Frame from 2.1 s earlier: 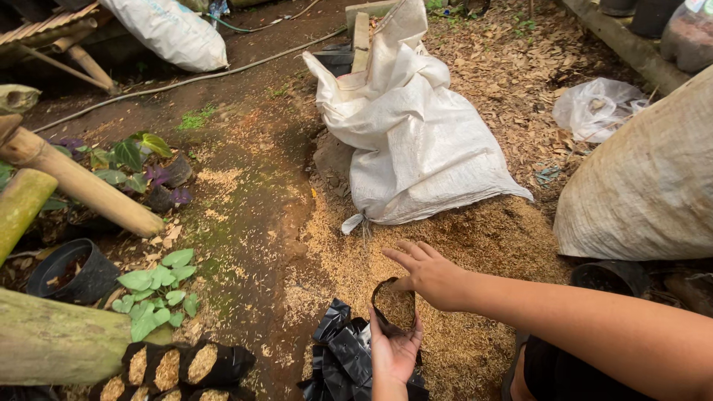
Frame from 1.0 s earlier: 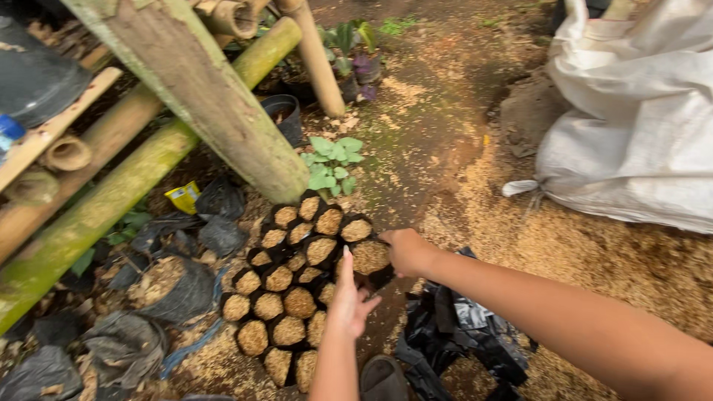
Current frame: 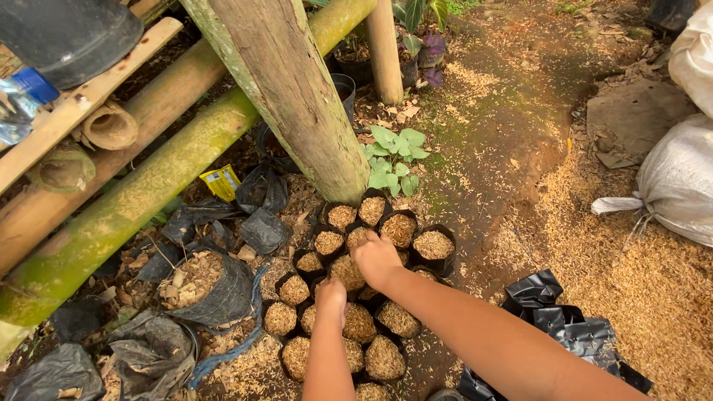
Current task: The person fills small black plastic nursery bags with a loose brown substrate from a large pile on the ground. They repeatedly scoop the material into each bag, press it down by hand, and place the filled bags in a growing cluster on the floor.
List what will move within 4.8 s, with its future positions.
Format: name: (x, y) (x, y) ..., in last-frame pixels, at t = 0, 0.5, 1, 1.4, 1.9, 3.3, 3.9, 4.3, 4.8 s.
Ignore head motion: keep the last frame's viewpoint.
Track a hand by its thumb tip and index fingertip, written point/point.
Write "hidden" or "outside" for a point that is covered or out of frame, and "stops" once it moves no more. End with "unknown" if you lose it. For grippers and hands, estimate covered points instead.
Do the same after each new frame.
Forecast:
empty black plastic nursery bag: hidden hidden hidden hidden (567, 345) outside outside outside outside
left hand: (332, 276)/(333, 279) (335, 275)/(340, 280) (333, 265)/(320, 273) (523, 273)/(504, 256) (566, 359)/(562, 354) outside outside outside outside
right hand: (369, 263)/(363, 258) (362, 269)/(357, 262) (365, 275)/(356, 269) (508, 345)/(512, 340) outside/(553, 372) outside outside outside outside

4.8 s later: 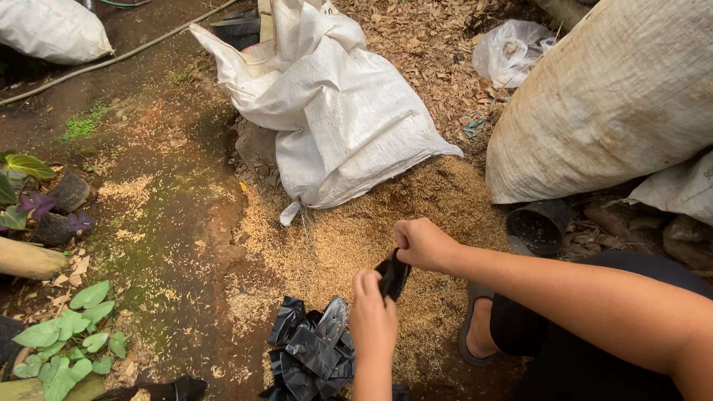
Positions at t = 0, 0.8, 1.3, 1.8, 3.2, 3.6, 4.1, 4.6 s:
empty black plastic nursery bag: (392, 275) (384, 287) (379, 295) (396, 291) (391, 276) (370, 266) (362, 257) (361, 294)
left hand: (384, 297)/(375, 281) (380, 298)/(378, 290) (373, 315)/(365, 302) (402, 309)/(393, 293) (355, 279)/(350, 263) (364, 285)/(373, 275) (357, 285)/(364, 286) (344, 288)/(360, 274)
right hand: (404, 255)/(409, 248) (402, 302)/(402, 297) (406, 315)/(401, 314) (411, 309)/(407, 301) (411, 295)/(403, 292) (380, 281)/(378, 272) (372, 266)/(367, 256) (371, 306)/(366, 302)

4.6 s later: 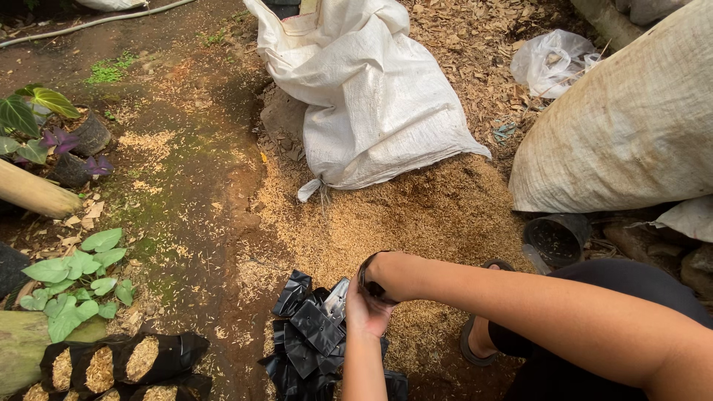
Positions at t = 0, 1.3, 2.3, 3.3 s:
empty black plastic nursery bag: (373, 281) (381, 301) (364, 286) (337, 283)
left hand: (356, 272)/(373, 262) (364, 279)/(379, 276) (351, 278)/(365, 269) (318, 283)/(324, 270)
right hand: (384, 293)/(378, 288) (371, 294)/(375, 292) (371, 294)/(367, 295) (411, 261)/(386, 238)

